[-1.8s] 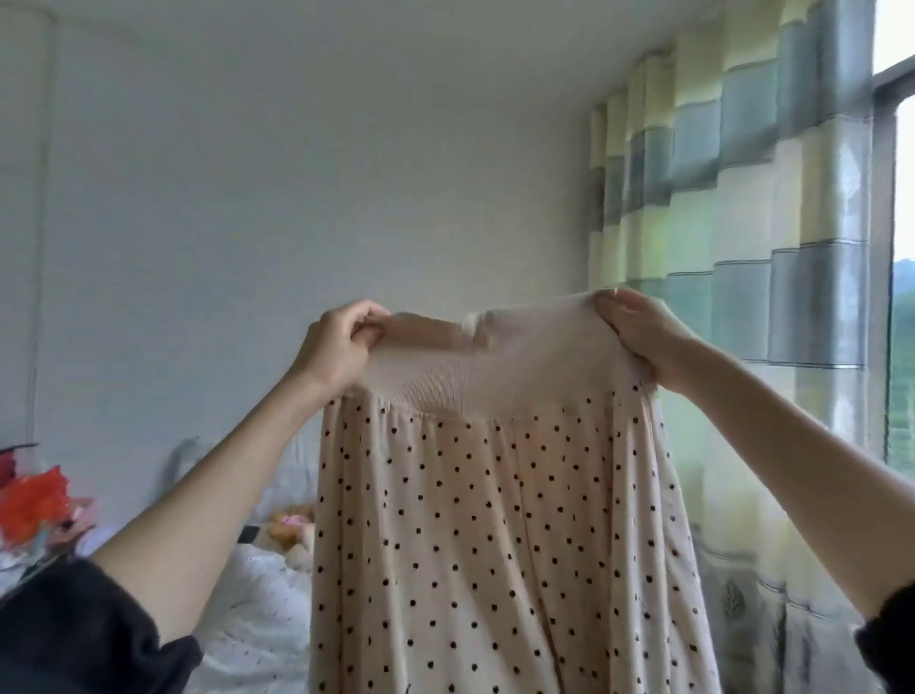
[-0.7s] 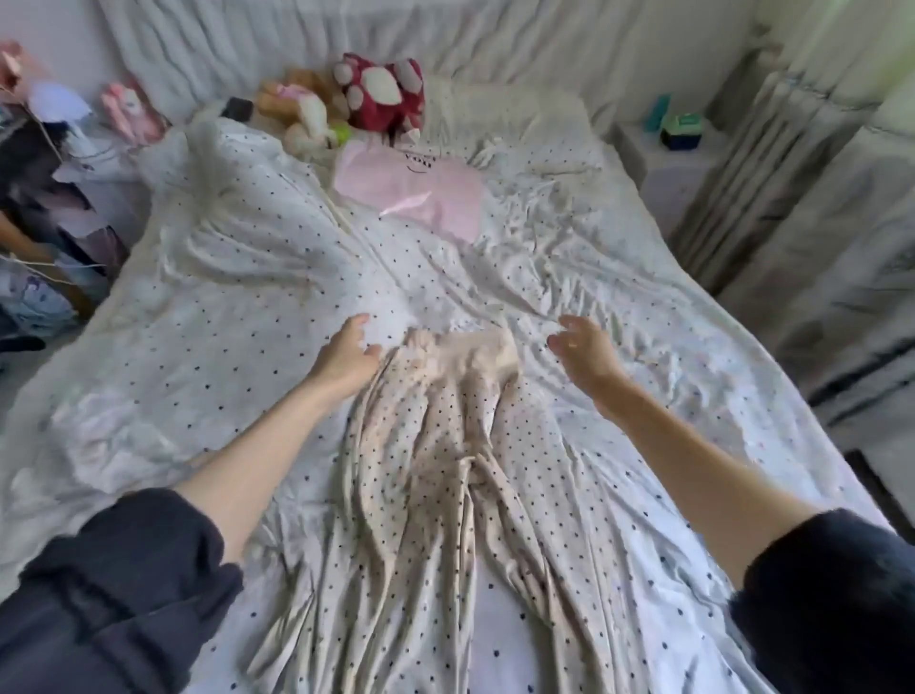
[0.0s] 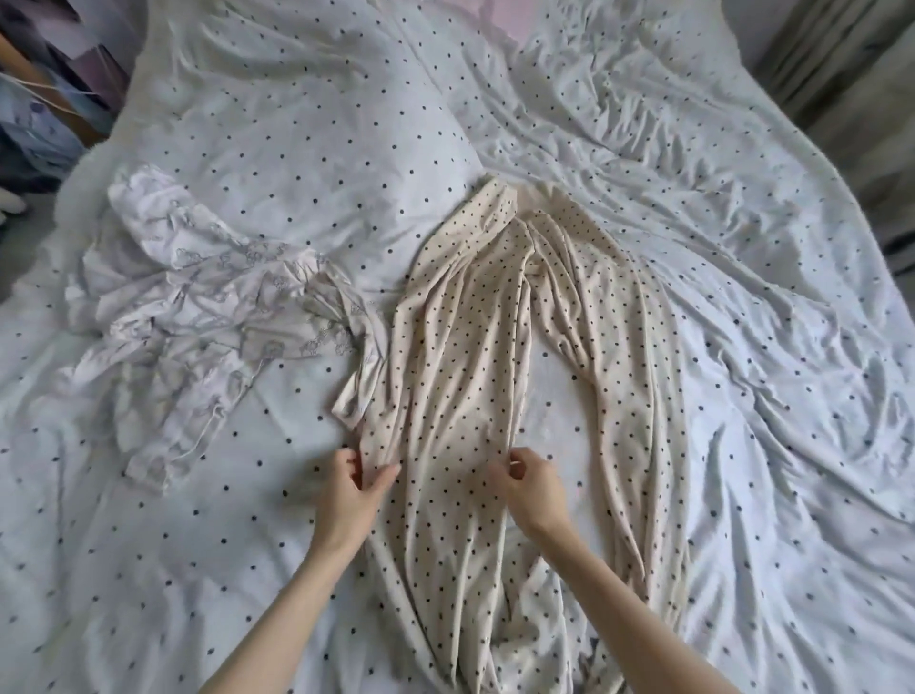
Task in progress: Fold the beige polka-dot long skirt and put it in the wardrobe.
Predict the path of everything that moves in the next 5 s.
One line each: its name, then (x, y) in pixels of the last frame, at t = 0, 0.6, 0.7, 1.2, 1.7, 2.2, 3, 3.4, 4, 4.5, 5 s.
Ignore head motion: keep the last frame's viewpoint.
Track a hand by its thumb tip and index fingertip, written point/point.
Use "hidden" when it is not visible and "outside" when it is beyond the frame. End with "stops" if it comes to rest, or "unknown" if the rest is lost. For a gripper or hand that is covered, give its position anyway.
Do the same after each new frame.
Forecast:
beige polka-dot long skirt (wide-leg pants): (486, 401) (460, 528) (461, 565) outside (482, 574) (494, 585) outside outside (708, 662) (689, 612) outside
left hand: (395, 462)/(370, 456) (371, 676)/outside outside outside outside outside outside outside outside outside outside
right hand: (493, 465)/(498, 482) (430, 681)/outside outside outside outside (648, 678)/(652, 620) outside outside outside outside outside

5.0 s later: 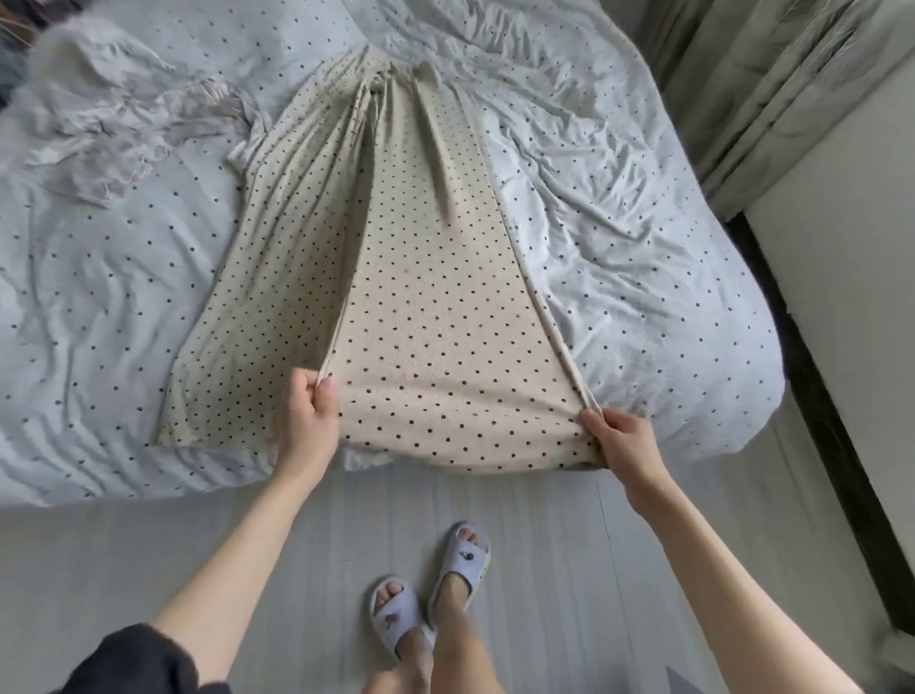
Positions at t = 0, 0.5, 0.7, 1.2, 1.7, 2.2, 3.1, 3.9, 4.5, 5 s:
beige polka-dot long skirt (wide-leg pants): (400, 272) (394, 271) (387, 260) (385, 238) (323, 235) (399, 235) (432, 257) (430, 245) (427, 212) (417, 175)
left hand: (329, 377)/(327, 388) (346, 466)/(348, 460) (314, 444)/(317, 440) (190, 370)/(183, 353) (197, 365)/(204, 362) (391, 353)/(399, 319) (465, 364)/(472, 348) (357, 190)/(364, 181) (367, 87)/(359, 103) (333, 53)/(332, 42)
right hand: (581, 415)/(600, 438) (555, 461)/(547, 472) (522, 428)/(535, 419) (331, 355)/(326, 330) (286, 363)/(285, 351) (445, 327)/(427, 334) (500, 319)/(499, 323) (415, 148)/(412, 163) (375, 117)/(373, 125) (382, 73)/(382, 98)

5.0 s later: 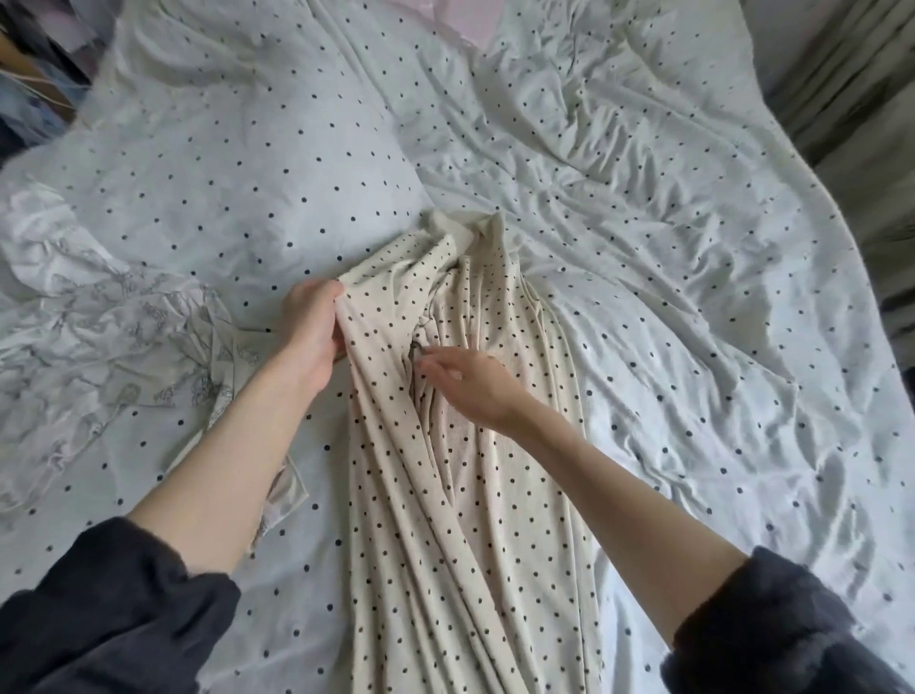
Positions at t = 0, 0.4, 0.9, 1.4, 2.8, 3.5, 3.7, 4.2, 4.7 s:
beige polka-dot long skirt (wide-leg pants): (465, 501) (484, 499) (485, 500) (488, 480) (470, 383) (481, 508) (482, 564) (484, 617) (488, 665)
left hand: (343, 293)/(340, 289) (418, 267)/(416, 271) (416, 338)/(419, 345) (414, 320)/(426, 331) (441, 247)/(440, 249) (413, 428)/(402, 426) (424, 549)/(408, 553) outside outside
right hand: (419, 358)/(418, 370) (440, 359)/(443, 375) (511, 348)/(505, 360) (558, 342)/(556, 367) (485, 246)/(489, 248) (563, 423)/(562, 419) (564, 560)/(569, 567) outside outside

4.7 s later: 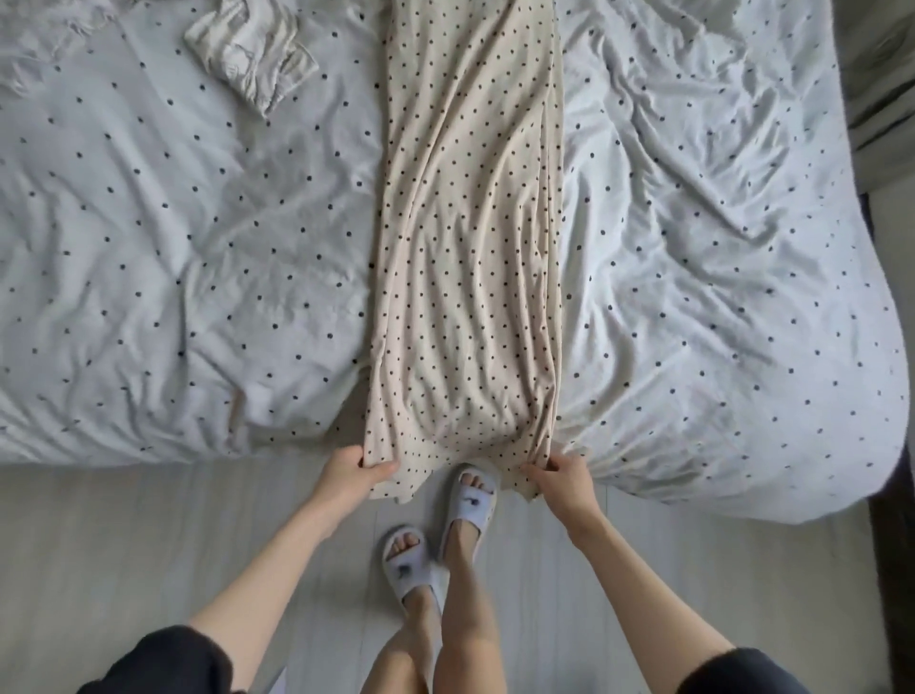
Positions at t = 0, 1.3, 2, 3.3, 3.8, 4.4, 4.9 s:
beige polka-dot long skirt (wide-leg pants): (469, 229) (471, 175) (494, 9) (491, 83) (493, 39) (478, 89) (501, 98)
left hand: (396, 463)/(388, 464) (381, 348)/(420, 299) (398, 84)/(410, 86) (440, 232)/(451, 241) outside (441, 180)/(461, 138) (472, 164)/(454, 156)
right hand: (524, 471)/(531, 485) (543, 360)/(524, 309) (607, 105)/(609, 128) (557, 212)/(549, 222) (559, 33)/outside (544, 175)/(525, 137) (580, 147)/(557, 159)

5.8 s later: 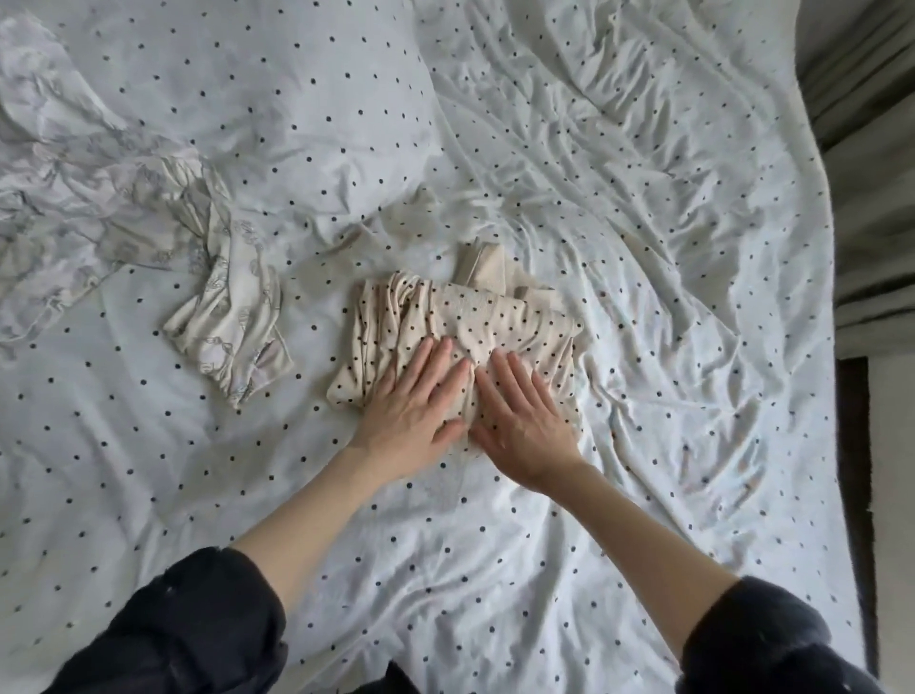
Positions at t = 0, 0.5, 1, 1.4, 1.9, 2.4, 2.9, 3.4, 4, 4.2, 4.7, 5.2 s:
beige polka-dot long skirt (wide-leg pants): (460, 351) (459, 358) (435, 421) (430, 419) (427, 432) (642, 556) hidden hidden hidden hidden hidden hidden
left hand: (467, 420)/(461, 351) (363, 407)/(437, 383) (324, 433)/(331, 445) (384, 448)/(377, 447) (394, 421)/(387, 422) (648, 536)/(634, 531) unknown
right hand: (468, 424)/(481, 362) (467, 455)/(470, 398) (533, 363)/(561, 349) (496, 361)/(514, 369) (482, 394)/(490, 411) (748, 615)/(729, 605) unknown

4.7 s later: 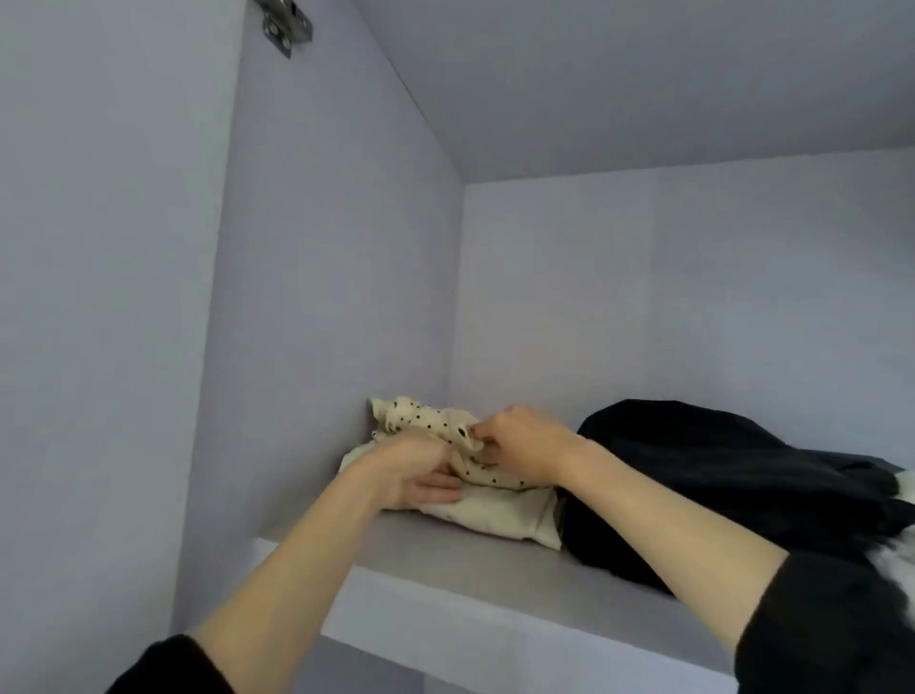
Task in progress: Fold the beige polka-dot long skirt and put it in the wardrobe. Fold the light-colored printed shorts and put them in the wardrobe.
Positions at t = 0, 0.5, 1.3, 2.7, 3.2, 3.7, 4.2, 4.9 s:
beige polka-dot long skirt (wide-leg pants): (450, 436) (481, 436) (473, 444) hidden hidden hidden hidden hidden
left hand: (454, 463)/(468, 460) (474, 424)/(479, 416) (466, 434)/(463, 413) unknown
right hand: (484, 436)/(487, 448) (494, 466)/(480, 473) (483, 453)/(486, 426) unknown

